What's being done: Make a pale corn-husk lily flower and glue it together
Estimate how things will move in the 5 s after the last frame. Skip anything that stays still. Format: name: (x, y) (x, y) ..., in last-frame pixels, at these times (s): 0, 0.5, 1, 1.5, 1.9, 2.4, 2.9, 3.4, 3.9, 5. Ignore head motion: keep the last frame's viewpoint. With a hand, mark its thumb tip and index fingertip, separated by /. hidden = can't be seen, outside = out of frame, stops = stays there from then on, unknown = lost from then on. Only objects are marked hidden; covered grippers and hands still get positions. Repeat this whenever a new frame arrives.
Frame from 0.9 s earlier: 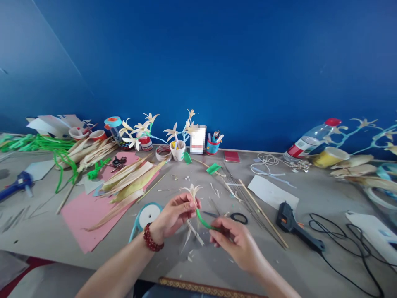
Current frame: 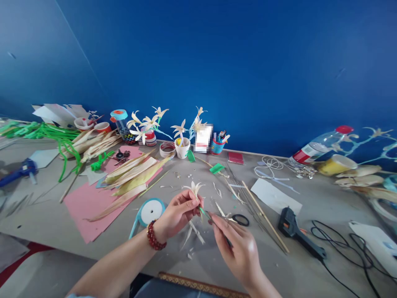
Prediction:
pale corn-husk lily with green leaf: (197, 195) (198, 197) (200, 197) (202, 198) stops
left hand: (198, 201)/(195, 204) (200, 204)/(196, 207) (203, 203)/(198, 205) (205, 205)/(200, 209) (207, 207)/(201, 210) (207, 208)/(202, 211) (208, 209)/(203, 212) (208, 210)/(204, 214) (206, 210)/(206, 215) (201, 206)/(201, 210)
right hand: (220, 230)/(209, 215) (209, 228)/(210, 226) (208, 203)/(211, 208) (207, 205)/(210, 208) (207, 205)/(211, 209) (207, 206)/(210, 208) (206, 206)/(211, 209) (206, 205)/(210, 207) (206, 205)/(210, 207) (208, 211)/(208, 208)

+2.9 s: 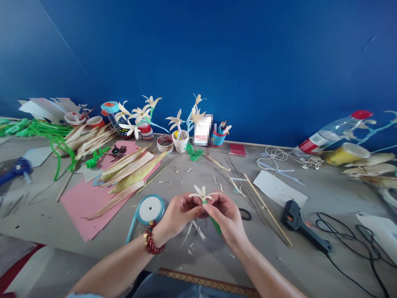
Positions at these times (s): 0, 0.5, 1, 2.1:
left hand: (208, 207)/(203, 209) (207, 208)/(204, 211) (205, 208)/(206, 212) (200, 204)/(200, 208)

